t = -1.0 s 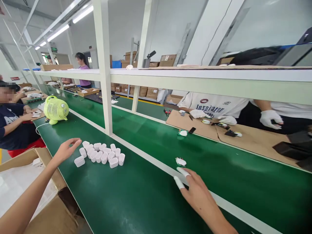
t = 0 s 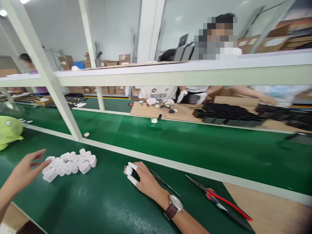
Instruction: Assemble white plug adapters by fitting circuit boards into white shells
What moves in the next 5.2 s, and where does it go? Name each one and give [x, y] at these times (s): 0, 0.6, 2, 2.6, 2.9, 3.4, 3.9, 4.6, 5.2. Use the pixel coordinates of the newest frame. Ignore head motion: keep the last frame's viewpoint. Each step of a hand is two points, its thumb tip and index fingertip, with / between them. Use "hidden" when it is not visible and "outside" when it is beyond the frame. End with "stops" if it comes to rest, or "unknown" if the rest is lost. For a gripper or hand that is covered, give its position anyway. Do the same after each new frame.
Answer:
white adapter shell: hidden hidden [120, 178] [121, 178] [123, 180] [122, 177] [122, 178] [125, 182] [128, 180]
circuit board with white cap: [128, 170] [139, 174] [128, 182] [125, 165] [126, 165] [122, 171] [119, 171] [125, 173] [129, 175]
circuit board with white cap: [86, 135] [93, 135] [115, 157] stops
left hand: [52, 158]/[48, 151] [99, 136]/[97, 133] [123, 186]/[125, 165] [123, 195]/[127, 168] [127, 193]/[129, 175] [126, 186]/[126, 167] [126, 188]/[128, 168] [125, 189]/[127, 186] [125, 189]/[129, 189]
right hand: [131, 175]/[128, 163] [133, 176]/[129, 171] [136, 183]/[132, 171] [137, 179]/[134, 167] [137, 182]/[132, 172] [137, 190]/[129, 175] [138, 189]/[128, 174] [134, 189]/[126, 180] [139, 181]/[132, 172]

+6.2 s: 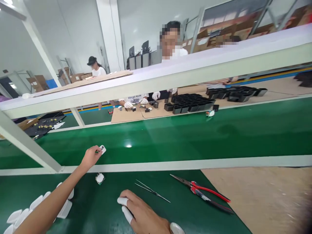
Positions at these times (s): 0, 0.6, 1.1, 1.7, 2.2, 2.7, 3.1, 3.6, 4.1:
white adapter shell: [102, 150] [152, 168] stops
white adapter shell: hidden hidden [57, 219] [99, 199] [100, 197] [111, 197] [114, 205] stops
circuit board with white cap: [100, 178] [100, 178] [100, 178] [100, 178] [109, 188] [120, 199] [130, 210] [128, 206] [131, 203]
circuit board with white cap: [1, 177] [1, 177] [1, 177] [1, 177] [1, 177] [1, 177] [1, 177] [92, 161] [97, 191]
left hand: [103, 152]/[101, 154] [70, 164]/[67, 157] [70, 219]/[67, 224] [107, 196]/[97, 202] [105, 196]/[101, 202] [118, 205]/[113, 206] [113, 196]/[109, 180] [95, 161]/[91, 155] [116, 214]/[113, 188]
right hand: [127, 208]/[117, 204] [125, 209]/[116, 206] [124, 214]/[116, 214] [125, 207]/[116, 199] [149, 207]/[147, 202] [151, 215]/[140, 198] [139, 219]/[127, 200] [135, 218]/[128, 207] [137, 211]/[127, 198]

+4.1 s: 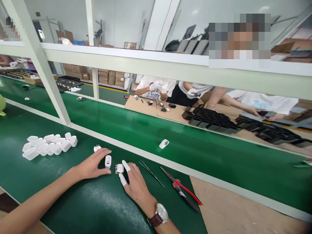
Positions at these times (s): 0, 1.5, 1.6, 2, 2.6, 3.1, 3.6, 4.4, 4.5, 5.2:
circuit board with white cap: [119, 168] [113, 168] [112, 170] [110, 171] [112, 175] stops
metal tweezers: [152, 174] [152, 174] [152, 174] [152, 174] [152, 174] [152, 174] [152, 174] [124, 165] [120, 167] [119, 169]
left hand: [107, 168]/[111, 152] [109, 174]/[113, 155] [109, 176]/[113, 156] [107, 174]/[113, 157] [107, 174]/[112, 158] stops
right hand: [124, 174]/[120, 162] [113, 172]/[108, 162] [113, 172]/[107, 164] [111, 171]/[106, 164] [112, 173]/[108, 168] [112, 174]/[108, 166] [112, 175]/[108, 167] [133, 169]/[126, 166] [129, 171]/[121, 169] [127, 173]/[121, 174]

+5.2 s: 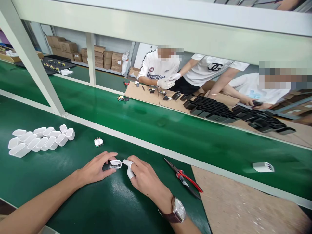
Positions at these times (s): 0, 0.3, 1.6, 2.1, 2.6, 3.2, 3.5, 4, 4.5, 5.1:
white adapter shell: [116, 164] [115, 165] [127, 162] [136, 143] [150, 134] stops
white adapter shell: hidden hidden hidden hidden hidden hidden hidden [70, 137] [104, 153] [107, 158]
circuit board with white cap: [13, 86] [13, 86] [13, 86] [13, 86] [13, 86] [95, 111] [115, 125] [125, 174] [118, 178] [122, 162]
metal tweezers: [123, 163] [123, 163] [131, 157] [139, 161] [146, 161] [147, 157] [149, 154] [138, 160] stops
left hand: [113, 169]/[118, 154] [114, 168]/[118, 154] [111, 154]/[110, 153] [115, 136]/[113, 134] [123, 150]/[126, 146] [98, 110]/[94, 107] [108, 129]/[109, 120] [75, 136]/[72, 134] [107, 159]/[105, 160] [110, 167]/[112, 148]
right hand: [133, 168]/[126, 170] [134, 167]/[128, 171] [130, 158]/[128, 155] [133, 157]/[131, 159] [135, 156]/[131, 156] [136, 155]/[133, 154] [138, 156]/[134, 153] [124, 163]/[125, 154] [119, 166]/[119, 153] [127, 167]/[123, 151]

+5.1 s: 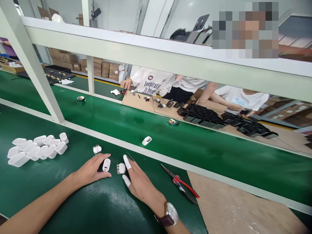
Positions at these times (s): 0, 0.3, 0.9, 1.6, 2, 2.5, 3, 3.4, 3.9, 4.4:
white adapter shell: [106, 165] [107, 164] [106, 171] [109, 174] [110, 176] [113, 173] [113, 172] [112, 170] [110, 149] [105, 123]
circuit board with white cap: [121, 168] [121, 169] [119, 179] [112, 179] [112, 178] [115, 174] [119, 170] [123, 170] hidden hidden
left hand: [109, 174]/[111, 155] [105, 170]/[110, 153] [112, 179]/[111, 165] [113, 180]/[112, 167] [114, 182]/[115, 171] [109, 178]/[114, 177] [110, 177]/[114, 176] [111, 175]/[114, 174] [110, 146]/[105, 146] [100, 120]/[98, 116]
right hand: [125, 175]/[122, 158] [125, 170]/[121, 161] [119, 179]/[117, 168] [121, 182]/[114, 173] [115, 184]/[112, 179] [117, 178]/[112, 170] [125, 167]/[121, 160] [124, 169]/[119, 161] [122, 171]/[118, 167] [123, 171]/[118, 170]

